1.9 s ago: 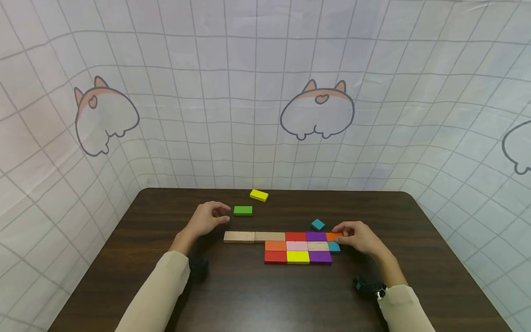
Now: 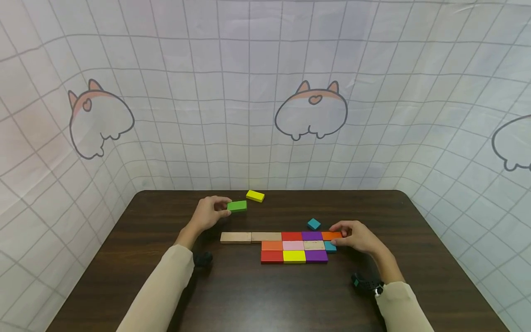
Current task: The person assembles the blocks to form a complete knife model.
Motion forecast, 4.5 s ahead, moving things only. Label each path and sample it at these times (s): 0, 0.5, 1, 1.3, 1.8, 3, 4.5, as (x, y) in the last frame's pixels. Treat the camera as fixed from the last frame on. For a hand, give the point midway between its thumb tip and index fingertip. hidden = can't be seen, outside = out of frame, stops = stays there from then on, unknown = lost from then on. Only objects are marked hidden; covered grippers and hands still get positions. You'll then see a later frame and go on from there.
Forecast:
green rectangular block: (237, 206) (245, 218) (249, 245) (254, 260) (261, 270) (267, 267) (273, 268)
left hand: (232, 206) (239, 218) (243, 244) (246, 257) (254, 267) (257, 264) (253, 217)

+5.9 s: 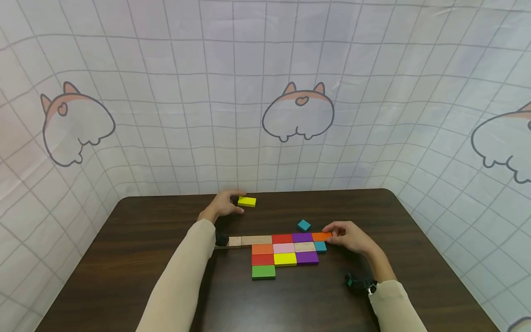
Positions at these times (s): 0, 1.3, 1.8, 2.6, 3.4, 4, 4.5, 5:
yellow rectangular block: (246, 201) (248, 204) (257, 215) (277, 256) (287, 267) stops
left hand: (245, 201) (245, 204) (253, 216) (272, 252) (282, 264) stops

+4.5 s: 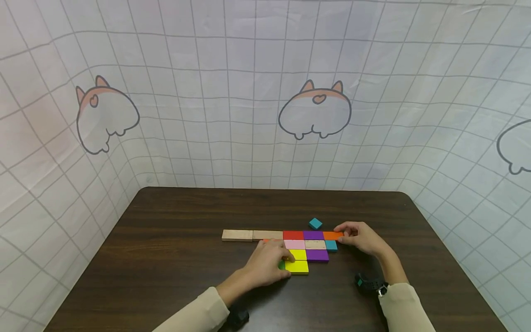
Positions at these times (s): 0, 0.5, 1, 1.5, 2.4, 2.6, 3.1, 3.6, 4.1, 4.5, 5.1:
left hand: (292, 264) (291, 263) (290, 262) (259, 231) (235, 230) stops
right hand: (333, 232) (333, 232) (333, 232) (333, 232) (333, 228) (332, 224) (324, 217) (316, 218) (313, 219) (313, 218) (323, 218)

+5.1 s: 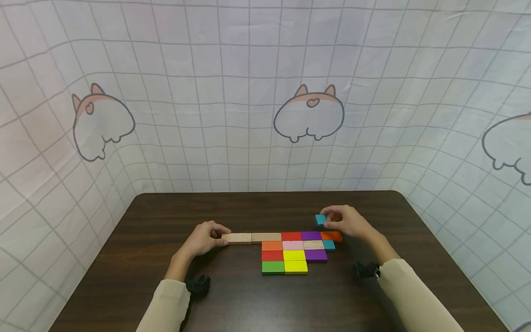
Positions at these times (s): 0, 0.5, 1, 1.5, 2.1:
small teal square block: (320, 219) (336, 232) (333, 256) (322, 265) (317, 265)
right hand: (320, 219) (334, 232) (332, 253) (321, 262) (316, 262)

